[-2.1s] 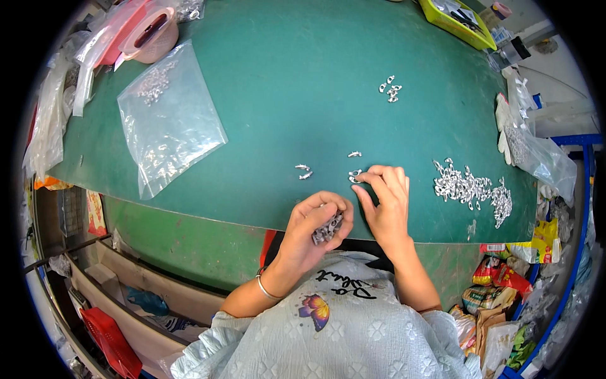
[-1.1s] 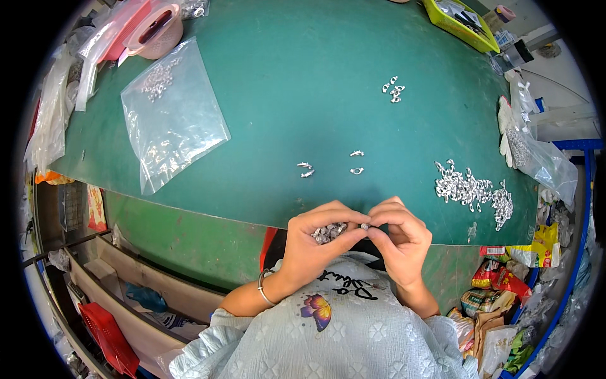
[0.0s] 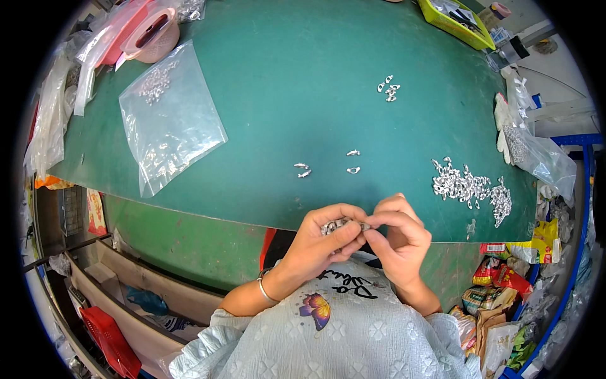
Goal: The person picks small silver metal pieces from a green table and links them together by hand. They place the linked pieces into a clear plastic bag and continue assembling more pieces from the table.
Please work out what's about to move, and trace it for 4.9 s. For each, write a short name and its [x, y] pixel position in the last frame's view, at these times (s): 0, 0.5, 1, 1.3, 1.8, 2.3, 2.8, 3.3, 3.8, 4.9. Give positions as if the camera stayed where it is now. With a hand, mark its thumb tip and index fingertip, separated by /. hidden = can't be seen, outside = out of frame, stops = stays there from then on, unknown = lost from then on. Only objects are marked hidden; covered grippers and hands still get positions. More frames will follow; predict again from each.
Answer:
handful of silver metal clasps: [335, 226] [324, 228] [325, 228] [326, 231] [334, 228] [333, 226] [327, 218] [320, 211] [330, 223] [314, 226]
silver metal clasp: [353, 170] [359, 172] [361, 219] [367, 227] [365, 232] [363, 231] hidden hidden hidden hidden
silver metal clasp: [353, 153] [353, 153] [353, 153] [353, 153] [353, 153] [353, 153] [353, 153] [356, 187] [364, 220] hidden
left hand: [356, 222]/[366, 221] [328, 201]/[339, 209] [355, 226]/[360, 215] [355, 232]/[360, 223] [357, 231]/[368, 228] [356, 229]/[369, 222] [339, 200]/[351, 199] [342, 203]/[349, 199] [352, 220]/[362, 218] [331, 210]/[344, 210]
right hand: [363, 230]/[367, 219] [362, 181]/[366, 170] [363, 226]/[368, 214] [364, 236]/[373, 220] [359, 238]/[369, 228] [360, 239]/[368, 229] [424, 181]/[431, 173] [364, 190]/[369, 184] [362, 228]/[370, 214] [414, 184]/[417, 175]

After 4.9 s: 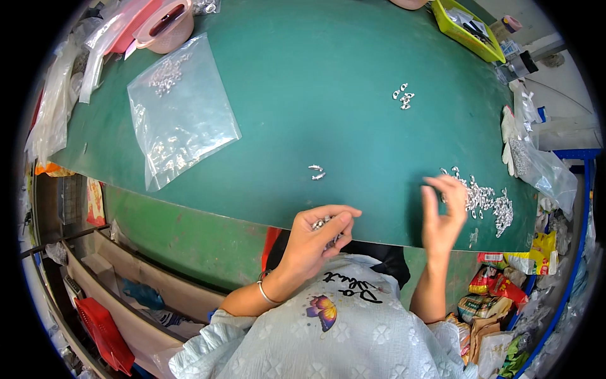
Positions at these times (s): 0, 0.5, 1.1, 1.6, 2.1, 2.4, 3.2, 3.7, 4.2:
handful of silver metal clasps: [326, 229] [299, 223] [304, 221] [316, 226] [326, 237] [328, 234] [301, 212] [327, 234] [330, 235]
silver metal clasp: [318, 176] [318, 176] [344, 208] [352, 223] [356, 227] [368, 216] hidden hidden hidden
silver metal clasp: [315, 168] [315, 168] [315, 168] [315, 168] [315, 168] [315, 168] [333, 191] [357, 213] [358, 221]
left hand: [345, 214]/[356, 215] [308, 201]/[321, 200] [326, 215]/[329, 200] [341, 223]/[348, 221] [343, 223]/[359, 224] [343, 213]/[359, 213] [319, 201]/[326, 192] [343, 215]/[356, 218] [346, 220]/[359, 223]
right hand: [424, 191]/[427, 183] [340, 193]/[342, 183] [347, 209]/[342, 199] [348, 235]/[353, 215] [351, 233]/[357, 221] [370, 222]/[378, 212] [340, 194]/[344, 187] [355, 219]/[361, 206] [357, 226]/[363, 214]

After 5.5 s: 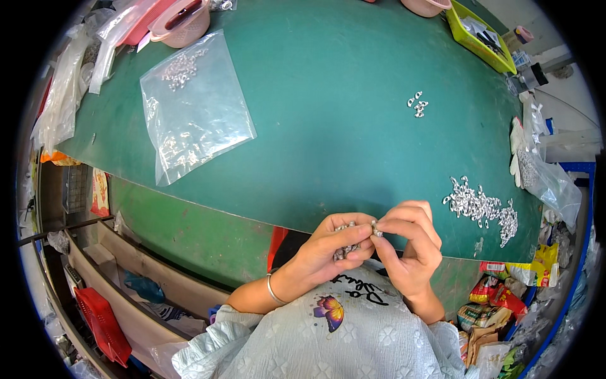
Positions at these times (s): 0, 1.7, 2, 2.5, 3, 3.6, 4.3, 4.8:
handful of silver metal clasps: [346, 240] [348, 221] [298, 216] [205, 176] [185, 118] hidden hidden hidden
large clear plastic bag with clasps: [195, 108] [195, 108] [195, 108] [186, 108] [186, 103] [199, 117] stops
left hand: [363, 224]/[374, 233] [371, 218]/[376, 215] [287, 187]/[309, 188] [190, 162]/[198, 151] [166, 105]/[180, 94] [180, 133]/[179, 119] [180, 185]/[168, 179] [137, 200]/[109, 207]
right hand: [373, 234]/[381, 224] [474, 210]/[483, 203] [372, 204]/[373, 188] [232, 129]/[235, 127] [214, 119]/[222, 116] unknown

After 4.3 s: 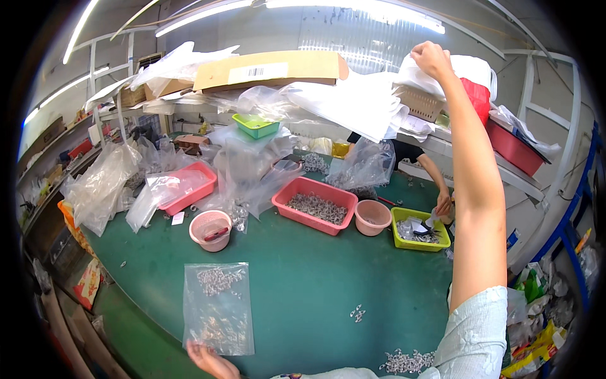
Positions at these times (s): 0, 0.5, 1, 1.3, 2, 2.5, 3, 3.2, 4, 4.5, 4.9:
large clear plastic bag with clasps: [218, 309] [218, 309] [218, 309] [218, 309] [218, 309] [218, 309] [216, 306] [220, 308] [243, 317] [278, 328] [312, 310]
smaller clear plastic bag: [417, 74] [412, 44] [313, 323] [319, 350] outside outside outside outside [245, 344] [253, 357] [254, 329]
left hand: [203, 343]/[192, 336] [192, 343]/[169, 337] [323, 337]/[264, 304] [295, 343]/[296, 337] outside outside outside outside [239, 345]/[226, 316] [265, 331]/[266, 320] [251, 321]/[247, 307]
right hand: [416, 55]/[412, 55] [437, 11]/[438, 12] [326, 273]/[337, 276] [363, 322]/[357, 321] outside/[301, 376] outside [235, 356]/[221, 345] [225, 365]/[208, 355] [239, 312]/[228, 286] [267, 340]/[259, 304] [309, 290]/[305, 284]

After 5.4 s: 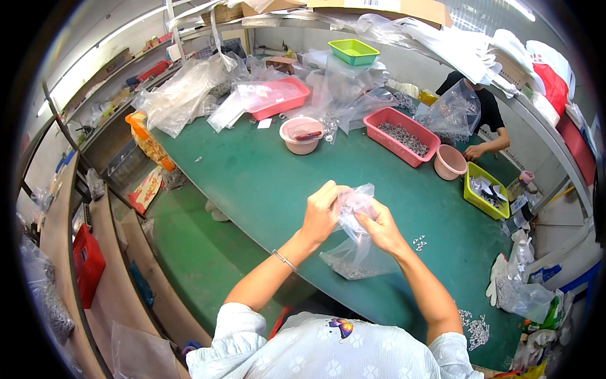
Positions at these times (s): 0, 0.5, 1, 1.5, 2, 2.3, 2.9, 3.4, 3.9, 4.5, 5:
large clear plastic bag with clasps: [360, 242] [360, 243] [359, 259] [362, 261] [367, 249] [383, 246] [382, 226] [383, 211] [395, 191] [390, 174] [390, 168]
smaller clear plastic bag: [351, 204] [340, 184] [375, 207] [380, 216] [382, 211] [374, 212] [375, 220] [370, 211] [377, 214] [377, 200] [372, 191]
left hand: [343, 194]/[346, 190] [369, 220]/[372, 219] [353, 236]/[359, 229] [349, 234]/[357, 226] [356, 224]/[360, 216] [362, 228]/[363, 219] [374, 238]/[380, 237] [375, 228]/[375, 218] [371, 226]/[352, 192] [370, 209]/[352, 172] [364, 205]/[346, 167]
right hand: [354, 214]/[349, 199] [351, 207]/[349, 200] [366, 218]/[383, 208] [359, 286]/[381, 264] [382, 253]/[375, 257] [410, 222]/[403, 224] [411, 203]/[406, 194] [391, 196]/[387, 190] [405, 171]/[411, 170] [395, 147]/[402, 145] [391, 140]/[396, 134]

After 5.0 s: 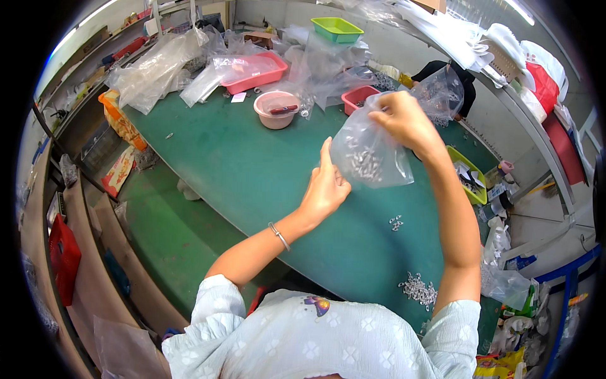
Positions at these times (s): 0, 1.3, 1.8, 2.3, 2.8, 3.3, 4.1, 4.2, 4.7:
large clear plastic bag with clasps: [371, 147] [357, 129] [351, 129] [339, 143] [343, 140] [338, 139] [352, 115] [343, 135] [376, 87]
smaller clear plastic bag: [352, 169] [340, 176] [337, 179] [334, 185] [332, 188] [332, 183] [332, 183] [332, 183] [321, 176]
left hand: [343, 184]/[325, 143] [332, 183]/[321, 137] [329, 186]/[316, 139] [326, 191]/[311, 145] [325, 194]/[309, 149] [339, 180]/[320, 149] [324, 184]/[296, 146] [328, 194]/[293, 151] [338, 196]/[300, 143]
right hand: [375, 117]/[381, 112] [368, 93]/[373, 84] [367, 85]/[366, 74] [351, 92]/[346, 83] [345, 98]/[341, 90] [335, 99]/[335, 94] [386, 86]/[386, 80] [387, 94]/[386, 89] [443, 3]/[445, 3]

